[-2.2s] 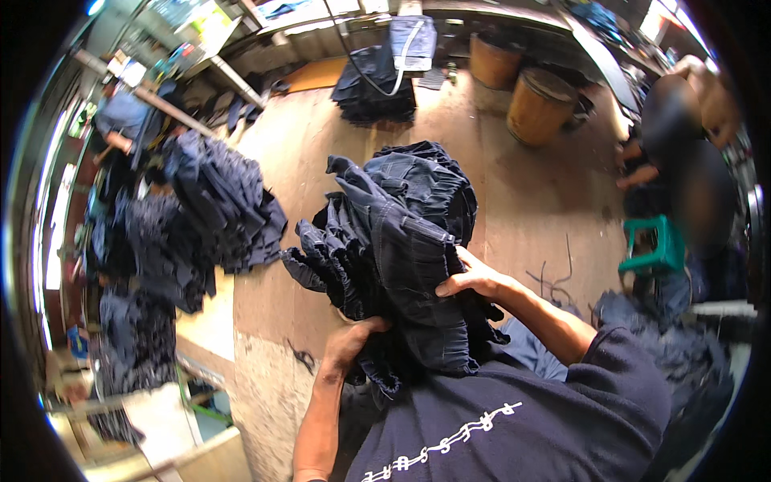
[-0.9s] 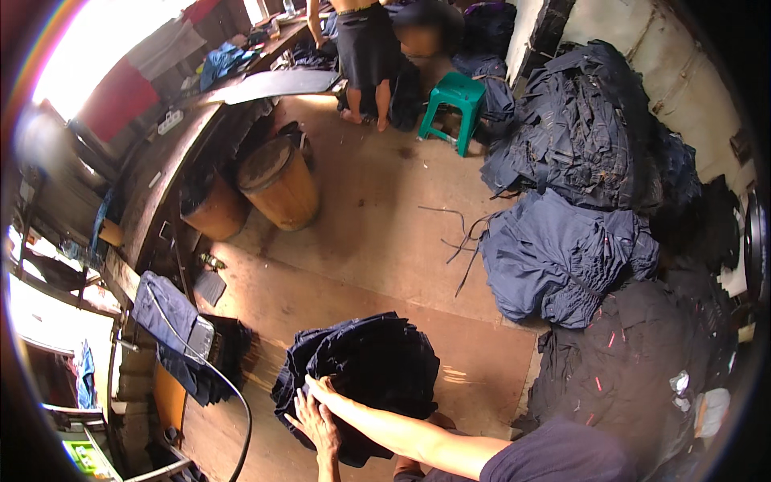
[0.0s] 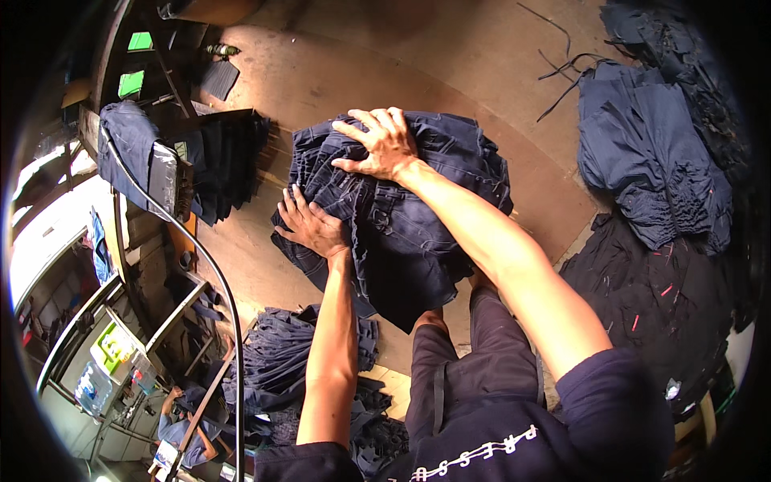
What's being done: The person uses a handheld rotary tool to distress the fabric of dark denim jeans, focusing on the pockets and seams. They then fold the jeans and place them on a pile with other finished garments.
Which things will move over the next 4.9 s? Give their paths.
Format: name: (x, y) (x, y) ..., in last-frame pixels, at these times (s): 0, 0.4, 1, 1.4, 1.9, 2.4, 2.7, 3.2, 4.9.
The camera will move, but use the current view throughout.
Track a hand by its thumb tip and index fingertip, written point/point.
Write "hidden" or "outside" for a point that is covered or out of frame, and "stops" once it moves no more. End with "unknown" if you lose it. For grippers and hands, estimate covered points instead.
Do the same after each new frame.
single pair of dark denim jeans: hidden hidden (405, 222) (393, 245) (259, 386) (315, 358) (356, 286) hidden hidden
rotary tool with flexible shaft: (113, 151) (113, 151) (113, 151) (113, 151) (113, 151) (113, 151) (113, 151) (113, 151) (53, 204)
left hand: (312, 202)/(294, 185) (312, 211)/(296, 194) (343, 324)/(327, 303) (333, 391)/(327, 376) (273, 399)/(245, 392) (282, 388)/(285, 387) (220, 331)/(225, 321) (118, 165)/(109, 146) (134, 108)/(142, 106)
right hand: (336, 167)/(338, 126) (355, 191)/(353, 140) (369, 237)/(396, 204) (384, 238)/(403, 229) (259, 386)/(266, 377) (346, 375)/(359, 376) (364, 268)/(380, 265) (152, 241)/(155, 234) unknown

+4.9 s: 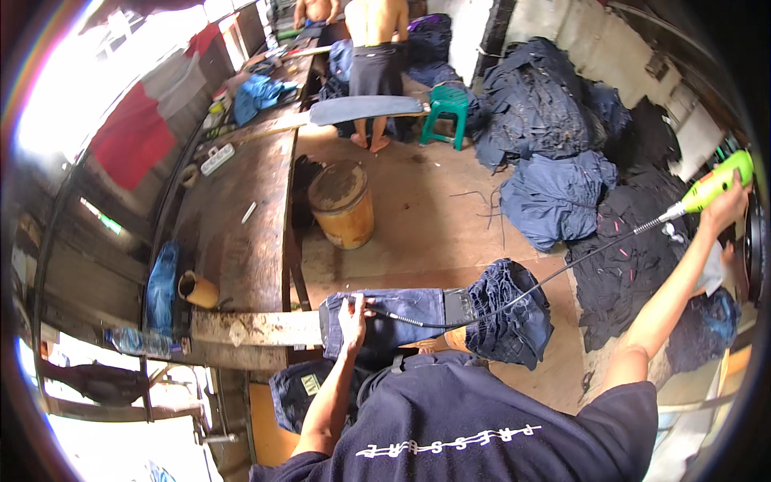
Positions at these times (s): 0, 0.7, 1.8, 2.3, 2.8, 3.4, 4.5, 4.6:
rotary tool with flexible shaft: (385, 315) (379, 302) (429, 288) (427, 287) (436, 285) (441, 294) (376, 302) (379, 303)
small worn backing plate: (237, 328) (237, 328) (237, 328) (237, 328) (237, 328) (239, 323) (341, 313) (351, 309)
right hand: (735, 169)/(735, 158) (676, 198)/(673, 192) (407, 285)/(412, 284) (415, 276)/(410, 277) (411, 275)/(418, 275) (421, 285)/(421, 288) (373, 307)/(364, 306) (374, 306)/(367, 304)

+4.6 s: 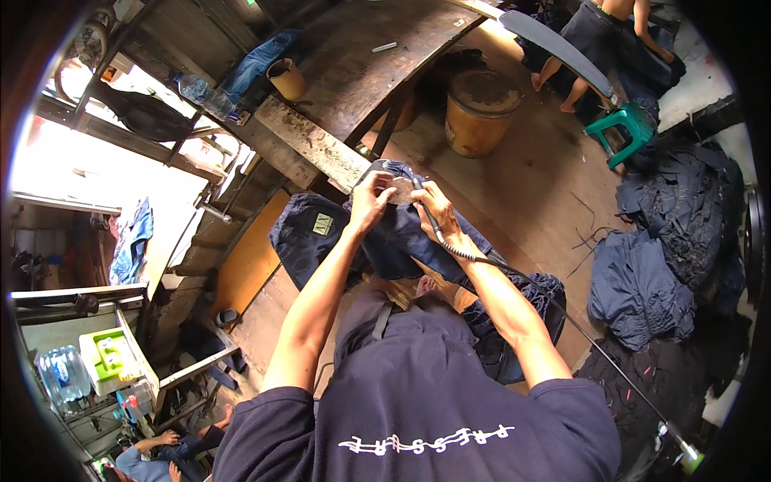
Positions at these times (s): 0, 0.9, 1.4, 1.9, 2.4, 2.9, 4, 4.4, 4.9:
rotary tool with flexible shaft: (425, 205) (448, 218) (460, 218) (428, 237) (410, 240) (410, 241) (423, 231) stops
blue denim jeans with elastic waistband: (412, 229) (415, 222) (420, 216) (420, 213) stops
small worn backing plate: (400, 190) (397, 211) (404, 210) (399, 214) (401, 213) stops
left hand: (395, 189)/(390, 175) (400, 226)/(402, 202) (409, 210)/(402, 206) (397, 229)/(401, 203) (392, 221)/(395, 191) (391, 223)/(393, 191) (397, 223)/(394, 194) (407, 225)/(395, 198) (407, 225)/(392, 197)
right hand: (419, 204)/(414, 196) (443, 207)/(443, 194) (464, 207)/(461, 191) (419, 226)/(418, 216) (406, 235)/(405, 221) (405, 235)/(405, 221) (420, 225)/(421, 210) stops

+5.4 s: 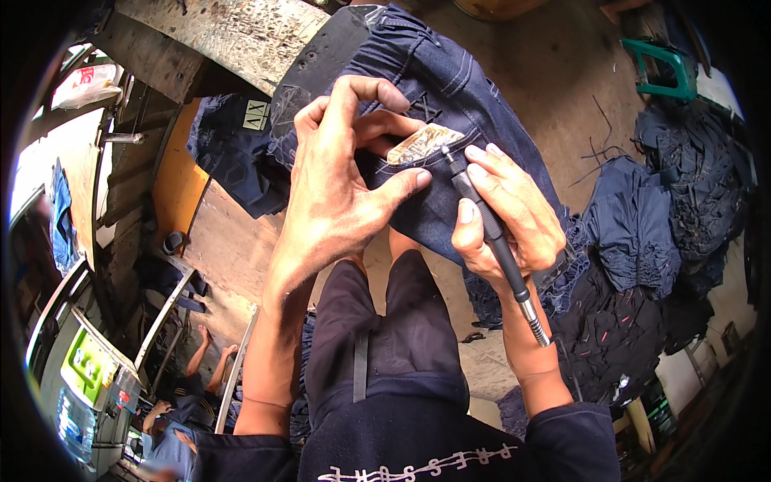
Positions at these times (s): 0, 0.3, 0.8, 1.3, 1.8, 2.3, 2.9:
rotary tool with flexible shaft: (487, 221) (487, 222) (534, 212) (526, 212) stops
blue denim jeans with elastic waistband: (446, 130) (448, 131) (453, 148) (450, 136) stops
small worn backing plate: (423, 143) (422, 143) (443, 140) (439, 141) (430, 146) stops
left hand: (425, 179)/(390, 105) (425, 178)/(389, 106) (429, 156)/(401, 104) (454, 167)/(448, 123) (443, 172)/(403, 96) (440, 171)/(404, 100) (440, 174)/(408, 103)
right hand: (469, 195)/(476, 165) (477, 194)/(477, 162) (511, 187)/(522, 155) (498, 184)/(510, 153) (495, 186)/(503, 155) (499, 187)/(499, 153) (503, 188)/(504, 155)

